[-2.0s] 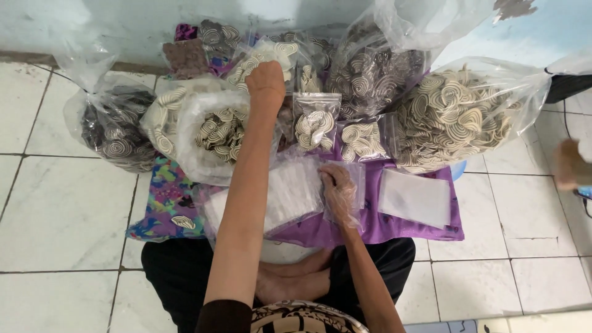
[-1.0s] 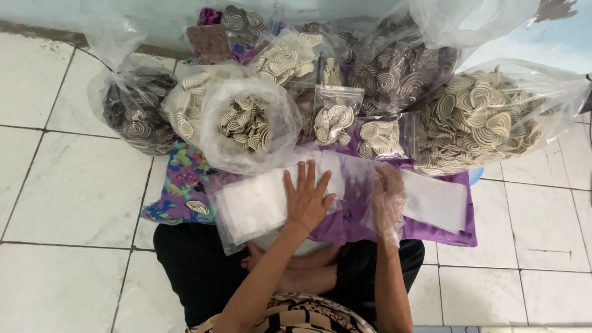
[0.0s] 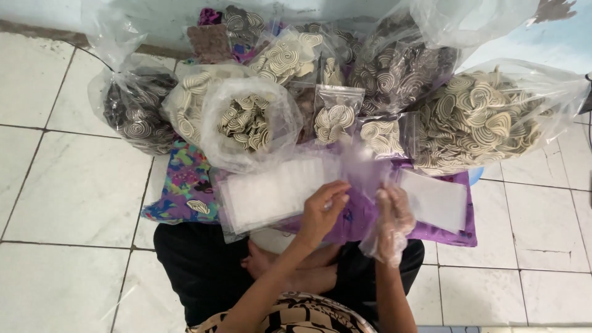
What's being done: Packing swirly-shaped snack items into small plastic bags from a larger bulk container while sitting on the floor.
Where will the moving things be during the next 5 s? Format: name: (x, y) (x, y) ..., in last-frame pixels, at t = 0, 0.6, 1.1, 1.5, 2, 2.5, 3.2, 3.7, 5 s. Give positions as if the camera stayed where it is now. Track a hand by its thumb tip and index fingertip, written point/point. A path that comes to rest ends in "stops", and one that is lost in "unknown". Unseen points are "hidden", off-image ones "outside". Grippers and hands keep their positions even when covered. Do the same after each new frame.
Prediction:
clear plastic zip bag: (363, 168) (321, 173) (324, 174) (324, 175) (324, 173) (326, 174) (320, 192) (321, 207) (324, 220)
left hand: (347, 196)/(349, 185) (310, 202)/(311, 192) (309, 214)/(315, 205) (312, 211)/(317, 211) (313, 207)/(317, 203) (313, 207)/(319, 204) (305, 208)/(314, 205) (313, 204)/(322, 187) (320, 218)/(326, 205)
right hand: (376, 191)/(379, 183) (314, 214)/(311, 200) (322, 221)/(321, 203) (318, 219)/(318, 207) (318, 214)/(318, 201) (320, 215)/(318, 203) (328, 207)/(335, 185) (325, 202)/(325, 200) (335, 203)/(331, 205)

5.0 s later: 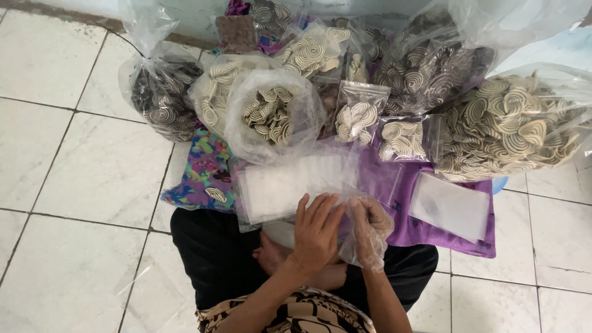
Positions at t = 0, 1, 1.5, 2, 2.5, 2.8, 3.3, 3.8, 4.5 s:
clear plastic zip bag: (341, 217) (339, 221) (338, 223) (337, 223) (336, 225) (337, 227) (336, 231) (335, 238) (339, 224)
left hand: (338, 215)/(345, 203) (330, 209)/(337, 193) (327, 210)/(335, 198) (327, 212)/(334, 199) (327, 214)/(335, 201) (325, 211)/(334, 200) (323, 210)/(330, 200) (319, 212)/(328, 213) (332, 244)/(331, 243)
right hand: (353, 201)/(349, 203) (347, 205)/(347, 207) (347, 203)/(345, 204) (346, 204)/(344, 208) (344, 203)/(341, 210) (346, 204)/(342, 206) (364, 212)/(351, 199) (339, 210)/(338, 205) (316, 227)/(321, 214)

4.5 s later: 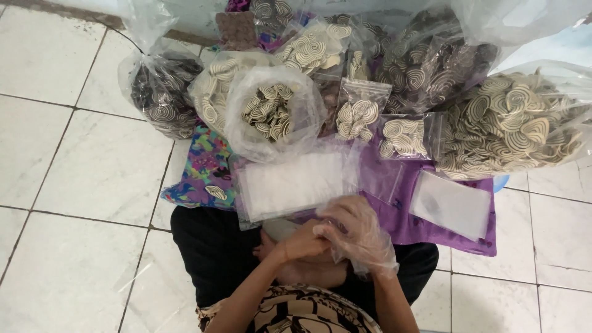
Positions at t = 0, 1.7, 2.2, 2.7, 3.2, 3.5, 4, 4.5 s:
clear plastic zip bag: (339, 222) (338, 195) (335, 194) (333, 199) (335, 201) (327, 194) (323, 194) (320, 190)
left hand: (332, 241)/(331, 241) (332, 232)/(328, 177) (316, 177)/(329, 157) (323, 181)/(329, 157) (333, 187)/(346, 186) (316, 171)/(328, 163) (312, 180)/(319, 166) (318, 181)/(304, 158)
right hand: (317, 225)/(322, 212) (320, 226)/(326, 183) (300, 243)/(319, 196) (307, 255)/(322, 203) (306, 264)/(315, 202) (302, 266)/(312, 197) (307, 232)/(317, 182) (345, 221)/(346, 193)

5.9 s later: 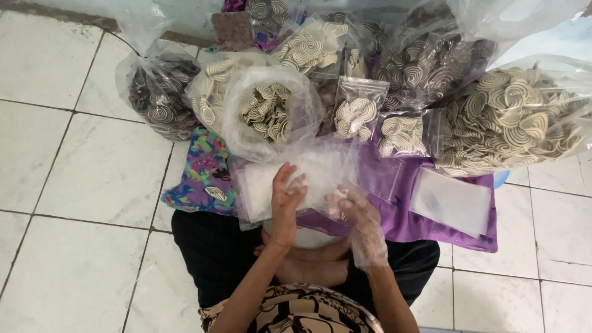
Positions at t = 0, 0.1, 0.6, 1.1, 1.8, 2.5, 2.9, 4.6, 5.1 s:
swirl snack piece: hidden hidden hidden hidden hidden hidden (274, 134) (319, 175) hidden
left hand: (306, 190)/(287, 163) (306, 196)/(283, 170) (329, 215)/(337, 173) (324, 208)/(323, 161) (316, 186)/(305, 152) (316, 189)/(300, 158) (319, 187)/(303, 156) (318, 191)/(312, 153) (317, 189)/(311, 153)
right hand: (341, 206)/(340, 185) (346, 203)/(344, 184) (323, 200)/(318, 193) (321, 188)/(320, 183) (306, 151)/(298, 142) (272, 133)/(265, 126) (277, 132)/(267, 124) (322, 176)/(316, 158) (333, 165)/(321, 142)

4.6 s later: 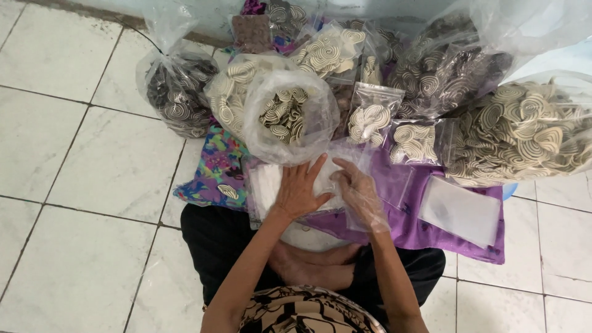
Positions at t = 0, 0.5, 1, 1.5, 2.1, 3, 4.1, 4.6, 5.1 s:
swirl snack piece: hidden hidden hidden hidden (295, 129) (337, 137) (330, 159) (330, 161) hidden
left hand: (330, 192)/(327, 155) (329, 191)/(325, 154) (328, 192)/(321, 162) (332, 192)/(322, 160) (331, 192)/(320, 165) (331, 192)/(323, 157) stops
right hand: (337, 178)/(331, 160) (350, 167)/(340, 144) (302, 131)/(291, 124) (282, 120)/(275, 115) (291, 126)/(284, 113) (346, 138)/(344, 128) (337, 163)/(333, 149) (337, 169)/(333, 148) (336, 164)/(333, 147)

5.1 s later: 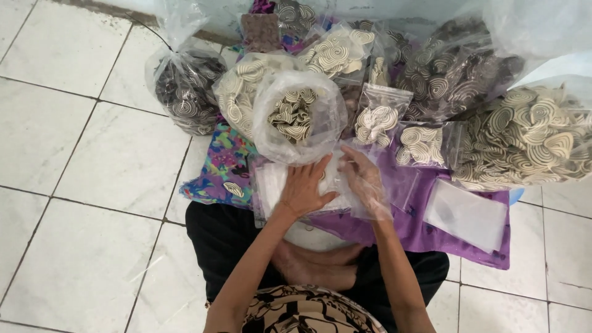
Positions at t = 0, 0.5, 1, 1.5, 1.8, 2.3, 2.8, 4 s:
clear plastic zip bag: (327, 182) (328, 182) (332, 181) (337, 189) (334, 193) (331, 196) stops
swirl snack piece: hidden hidden hidden (325, 189) (321, 198) (317, 201) (311, 199) (310, 200)
swirl snack piece: hidden hidden hidden (336, 193) (330, 200) (328, 201) (324, 201) (322, 199)
left hand: (334, 193)/(330, 158) (335, 192)/(331, 157) (349, 201)/(349, 162) (312, 187)/(304, 169) (326, 188)/(328, 182) (318, 200)/(333, 174) (315, 173)/(338, 172) (321, 200)/(339, 175)
right hand: (342, 164)/(339, 147) (353, 156)/(349, 131) (340, 170)/(340, 160) (362, 180)/(358, 174) (358, 194)/(350, 181) (344, 207)/(327, 191) (338, 202)/(324, 190) (339, 225)/(327, 181)

